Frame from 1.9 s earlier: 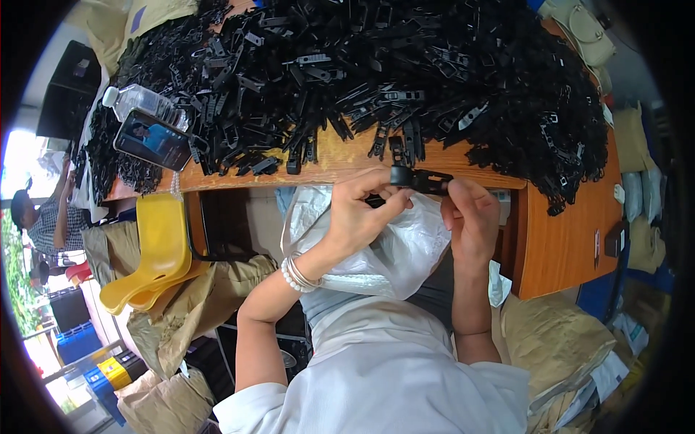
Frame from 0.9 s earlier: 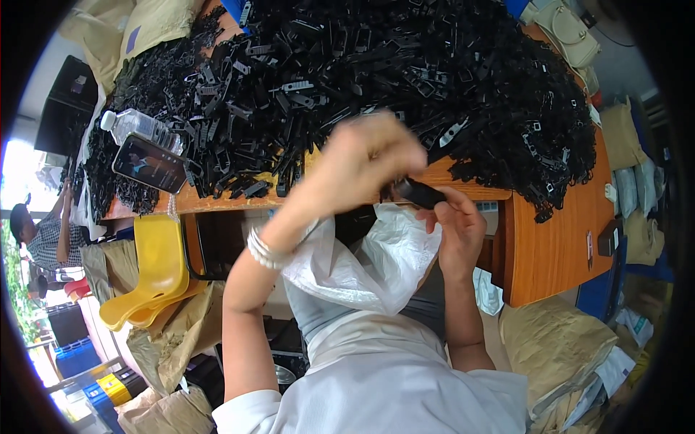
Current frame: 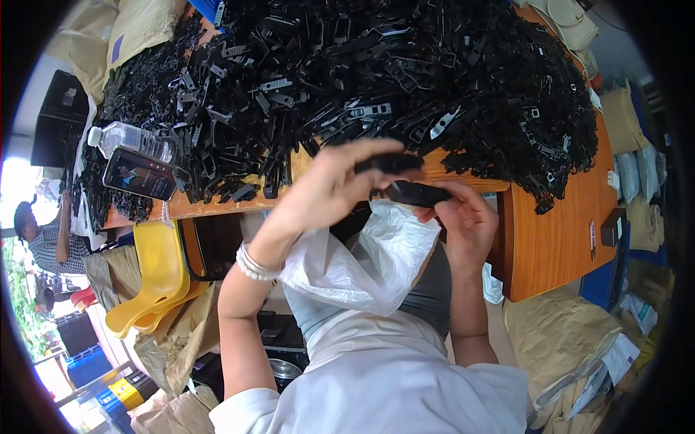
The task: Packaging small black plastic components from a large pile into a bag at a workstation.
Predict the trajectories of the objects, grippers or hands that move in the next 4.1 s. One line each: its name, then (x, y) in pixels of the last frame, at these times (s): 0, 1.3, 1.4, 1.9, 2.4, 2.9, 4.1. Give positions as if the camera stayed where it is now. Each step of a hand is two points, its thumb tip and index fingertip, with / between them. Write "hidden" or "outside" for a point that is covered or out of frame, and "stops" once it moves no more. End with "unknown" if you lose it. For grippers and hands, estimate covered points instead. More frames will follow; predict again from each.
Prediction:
black plastic clip: (417, 193) (336, 247) hidden hidden hidden hidden hidden
black plastic clip: hidden hidden hidden hidden hidden (318, 176) (408, 229)
left hand: (371, 172)/(394, 138) (232, 186)/(234, 172) (233, 179)/(237, 165) (221, 136)/(222, 125) (226, 121)/(227, 110) (319, 188)/(312, 181) (402, 241)/(402, 232)
right hand: (438, 201)/(435, 180) (378, 242)/(369, 227) (378, 242)/(369, 231) (374, 249)/(368, 241) (373, 249)/(368, 240) (441, 180)/(442, 173) (440, 180)/(445, 178)

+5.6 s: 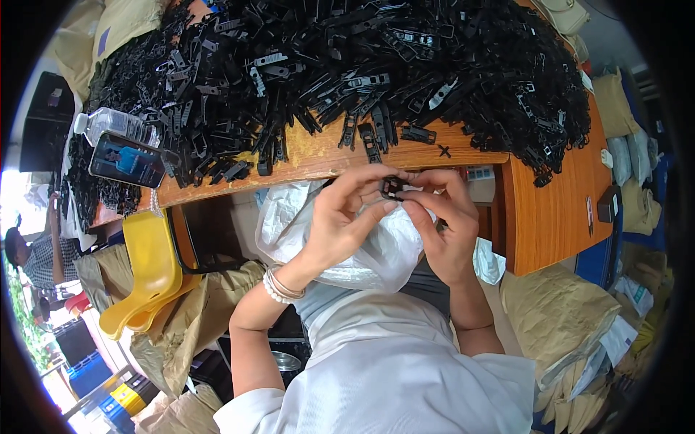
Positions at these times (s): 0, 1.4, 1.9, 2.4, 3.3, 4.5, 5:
black plastic clip: (392, 188) (386, 175) (381, 193) (399, 188) (413, 186) (392, 203) (379, 217)
black plastic clip base: hidden hidden hidden (386, 8) (380, 144) (387, 195) (378, 210)
left hand: (392, 207)/(393, 167) (359, 164)/(367, 187) (397, 202)/(386, 205) outside (377, 150)/(379, 129) (384, 224)/(388, 182) (381, 241)/(381, 208)
right hand: (407, 205)/(408, 194) (404, 188)/(410, 180) (396, 211)/(399, 179) (417, 197)/(416, 177) (431, 193)/(426, 174) (407, 206)/(408, 178) (394, 227)/(397, 198)

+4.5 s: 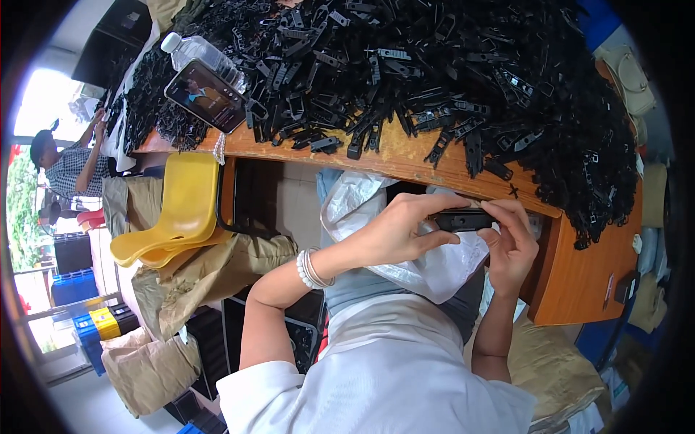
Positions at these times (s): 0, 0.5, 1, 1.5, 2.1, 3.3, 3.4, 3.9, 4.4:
black plastic clip: (464, 221) (447, 230) hidden hidden hidden hidden hidden hidden hidden
black plastic clip base: (462, 213) (448, 223) hidden hidden hidden hidden hidden hidden hidden
small black plastic buckle piece: (497, 169) (497, 169) (497, 169) (497, 169) (496, 169) (508, 182) (512, 186) (518, 193) (493, 196)
left hand: (452, 238)/(468, 202) (443, 252)/(450, 223) (436, 245)/(438, 216) (443, 245)/(440, 226) (460, 219)/(465, 200) (485, 181)/(488, 172) (487, 182)/(489, 173) (464, 196)/(459, 188) (297, 142)/(296, 136)
right hand: (475, 228)/(483, 203) (458, 243)/(469, 218) (506, 204)/(513, 189) (491, 241)/(492, 232) (504, 181)/(510, 170) (516, 195)/(517, 193) (517, 198)/(520, 195) (520, 204)/(524, 199) (498, 211)/(501, 202)

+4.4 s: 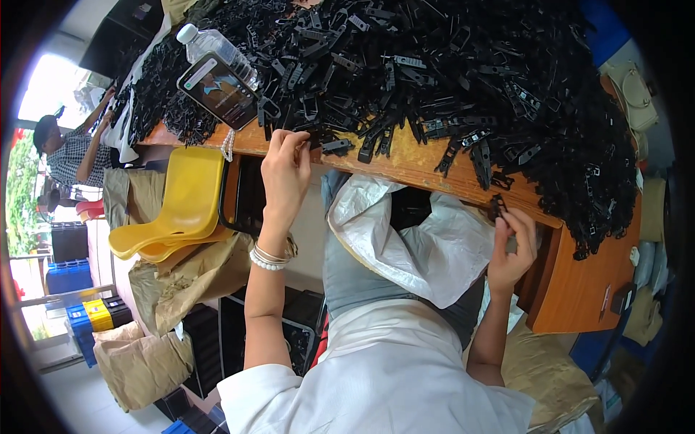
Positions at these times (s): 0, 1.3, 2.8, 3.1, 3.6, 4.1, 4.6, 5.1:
small black plastic buckle piece: (498, 205) (448, 204) (471, 198) (468, 206) (466, 208) (463, 215) (490, 208) (464, 223)
black plastic clip cover: hidden hidden (449, 189) (443, 196) (447, 198) (447, 209) (482, 202) (453, 217)
left hand: (308, 142)/(308, 136) (431, 212)/(440, 182) (442, 201)/(442, 194) (442, 207)/(444, 202) (448, 216)/(454, 207) (471, 227)/(464, 222) (507, 122)/(503, 119) (514, 49)/(511, 49)
right hand: (502, 220)/(505, 211) (457, 223)/(459, 211) (490, 202)/(476, 204) (491, 206)/(474, 210) (477, 218)/(474, 219) (464, 233)/(476, 220) (493, 222)/(490, 209) (473, 236)/(471, 224)

